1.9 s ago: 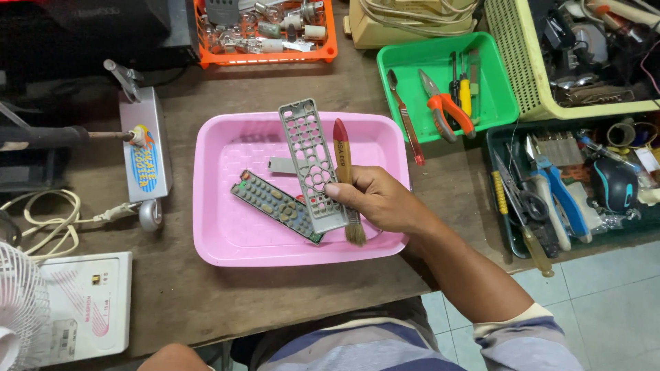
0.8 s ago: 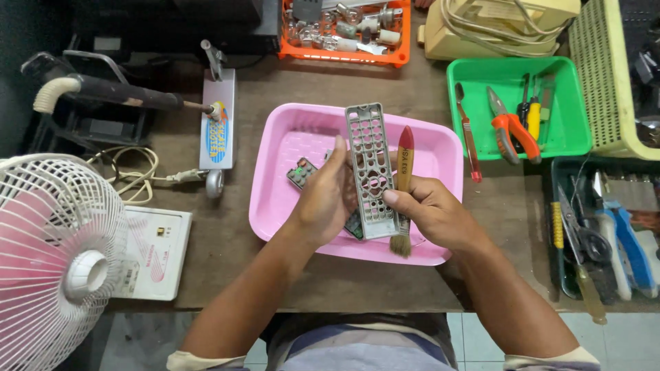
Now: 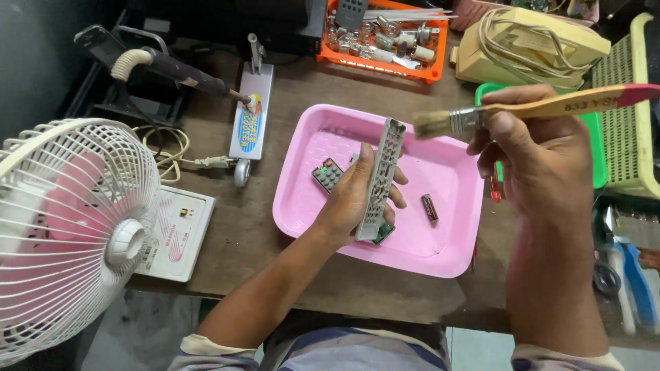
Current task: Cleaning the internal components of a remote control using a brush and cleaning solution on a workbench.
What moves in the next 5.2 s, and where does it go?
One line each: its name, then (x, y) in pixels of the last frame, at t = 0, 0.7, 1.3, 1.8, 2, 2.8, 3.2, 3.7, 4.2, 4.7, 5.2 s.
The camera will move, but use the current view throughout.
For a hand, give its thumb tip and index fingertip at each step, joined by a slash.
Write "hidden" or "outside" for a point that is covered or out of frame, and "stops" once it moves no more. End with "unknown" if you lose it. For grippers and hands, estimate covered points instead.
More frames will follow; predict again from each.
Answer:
gray remote faceplate with button holes: (381, 179) (378, 185) (380, 190) (370, 176) (368, 172) (363, 168) (359, 164) (347, 156) (339, 154) (355, 158) (370, 176)
wooden paintbrush with red tip: (536, 109) (520, 119) (482, 145) (417, 179) (412, 184) (436, 180) (431, 186) (417, 210) (428, 192) (455, 172) (455, 164)
left hand: (365, 147)/(403, 170) (361, 148)/(410, 167) (387, 166)/(412, 174) (369, 147)/(390, 160) (358, 142)/(388, 152) (366, 144)/(386, 140) (360, 143)/(378, 151) (341, 132)/(358, 138) (320, 127)/(360, 138) (333, 134)/(378, 136) (357, 146)/(389, 164)
right hand: (495, 115)/(489, 106) (454, 120)/(475, 117) (428, 138)/(453, 122) (381, 173)/(396, 160) (373, 180)/(387, 166) (391, 178)/(410, 162) (388, 192)/(397, 170) (376, 228)/(374, 211) (381, 211)/(376, 196) (405, 192)/(402, 173) (414, 193)/(403, 174)

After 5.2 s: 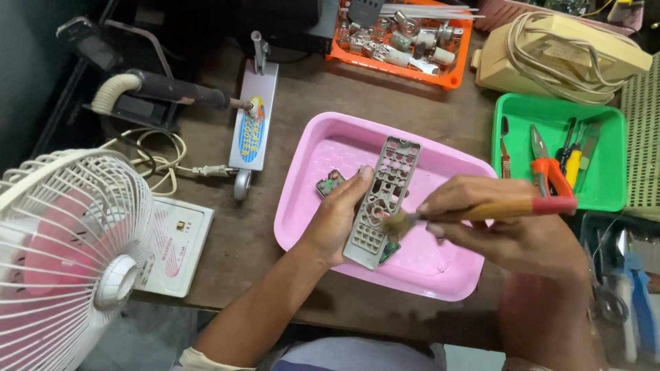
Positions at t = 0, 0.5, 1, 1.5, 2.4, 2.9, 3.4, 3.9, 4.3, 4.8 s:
gray remote faceplate with button holes: (382, 202) (385, 208) (398, 220) (390, 213) (394, 219) (397, 217) (415, 203) (416, 206) (395, 210) (385, 205)
wooden paintbrush with red tip: (480, 211) (540, 166) (580, 187) (592, 173) (565, 186) (588, 164) (608, 168) (599, 158) (576, 186) (481, 199)
left hand: (370, 168)/(403, 190) (374, 173)/(408, 189) (391, 192)/(419, 203) (381, 178)/(403, 189) (387, 183)/(413, 190) (387, 189)/(413, 180) (403, 212)/(420, 186) (406, 214)/(422, 187) (381, 180)/(405, 175) (375, 174)/(396, 170)
right hand: (431, 237)/(420, 215) (490, 145)/(491, 135) (499, 185)/(509, 163) (515, 167)/(547, 149) (495, 199)/(516, 178) (535, 158)/(561, 143) (549, 156)/(567, 156) (525, 149)/(543, 146) (496, 176)/(520, 159) (423, 217)/(427, 204)

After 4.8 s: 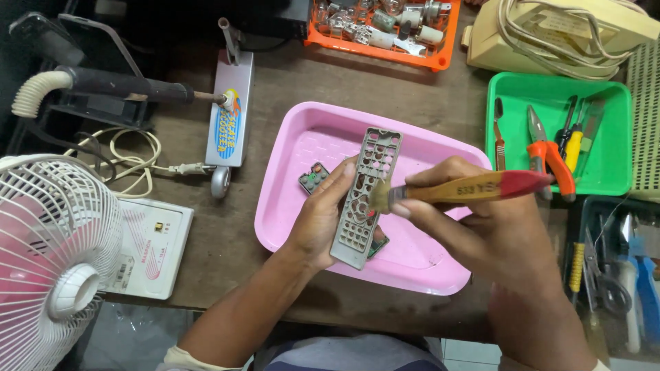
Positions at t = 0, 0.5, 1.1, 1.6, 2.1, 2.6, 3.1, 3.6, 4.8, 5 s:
gray remote faceplate with button holes: (366, 198) (368, 201) (368, 203) (368, 202) (369, 200) (367, 199) (363, 195) (354, 184) stops
wooden paintbrush with red tip: (460, 191) (521, 160) (501, 155) (484, 168) (459, 188) (446, 211) (406, 210) (406, 228) (407, 233) (403, 224)
left hand: (353, 166)/(377, 160) (357, 171)/(379, 165) (360, 173)/(383, 173) (359, 172)/(382, 169) (357, 170)/(380, 164) (353, 169)/(375, 168) (349, 166)/(371, 165) (336, 158)/(364, 155) (339, 159)/(369, 162) (340, 158)/(367, 165)
right hand: (398, 212)/(403, 198) (445, 180)/(454, 153) (428, 160)/(445, 150) (413, 186)/(425, 170) (393, 217)/(401, 199) (388, 251)/(391, 233) (370, 236)/(367, 224) (366, 262)/(361, 237) (373, 225)/(364, 211) (384, 212)/(364, 200)

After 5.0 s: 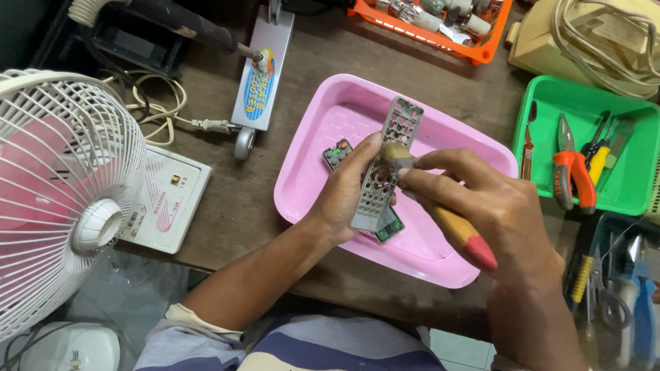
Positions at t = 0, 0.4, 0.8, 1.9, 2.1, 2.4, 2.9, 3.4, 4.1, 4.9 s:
gray remote faceplate with button holes: (386, 165) (385, 163) (390, 169) (395, 177) stops
wooden paintbrush with red tip: (439, 209) (419, 255) (496, 180) (518, 151) (559, 164) (571, 154) (563, 137) (529, 151) (443, 175) (438, 189)
left hand: (378, 136)/(403, 148) (373, 135)/(409, 151) (382, 140)/(411, 149) (391, 144)/(420, 144) (394, 150)/(422, 148) (390, 145)/(420, 152) (392, 147)/(425, 157) (391, 145)/(425, 155) (392, 146)/(416, 163) (391, 145)/(412, 156)
right hand: (420, 195)/(403, 180) (399, 247)/(375, 243) (450, 160)/(445, 146) (465, 140)/(476, 130) (492, 145)/(504, 132) (506, 134)/(515, 135) (492, 132)/(510, 136) (456, 156)/(471, 153) (393, 192)/(407, 181) (393, 196)/(413, 170)

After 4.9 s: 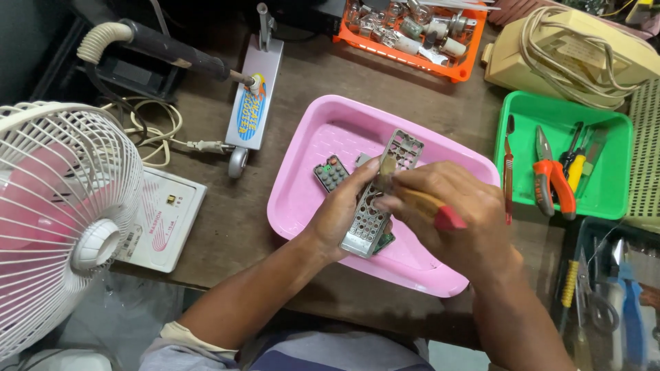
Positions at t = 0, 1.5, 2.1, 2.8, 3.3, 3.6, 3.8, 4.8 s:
wooden paintbrush with red tip: (419, 200) (489, 180) (410, 197) (445, 203) (408, 227) (425, 232) (441, 203) (563, 177)
left hand: (376, 160)/(397, 170) (375, 161)/(400, 168) (375, 160)/(404, 167) (371, 157)/(392, 164) (368, 155)/(404, 184) (368, 156)/(403, 183) (370, 157)/(395, 168) (373, 161)/(401, 166)
right hand: (377, 208)/(394, 183) (426, 200)/(435, 190) (374, 223)/(377, 209) (389, 218)/(401, 199) (380, 245)/(373, 233) (392, 251)/(380, 233) (407, 213)/(400, 201) (525, 199)/(523, 191)

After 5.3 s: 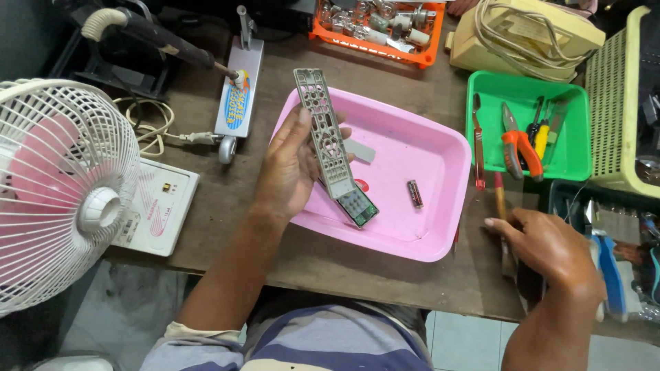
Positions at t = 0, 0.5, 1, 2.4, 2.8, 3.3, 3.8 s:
gray remote faceplate with button holes: (324, 132) (394, 180) (379, 155) (337, 161) (356, 157) (386, 147) (355, 161)
remote body with circuit board and rubber keypad: (351, 198) (351, 198) (351, 198) (336, 178) (343, 176) (356, 170) (339, 166)
left hand: (305, 113)/(323, 101) (386, 179)/(380, 141) (330, 182)/(325, 178) (319, 174)/(292, 153) (343, 162)/(350, 148) (351, 158)/(361, 132) (318, 149)/(356, 136)
right hand: (488, 218)/(512, 249) (397, 227)/(405, 173) (383, 192)/(403, 159) (344, 200)/(361, 154) (351, 209)/(370, 154) (395, 180)/(398, 143) (363, 191)/(374, 155)

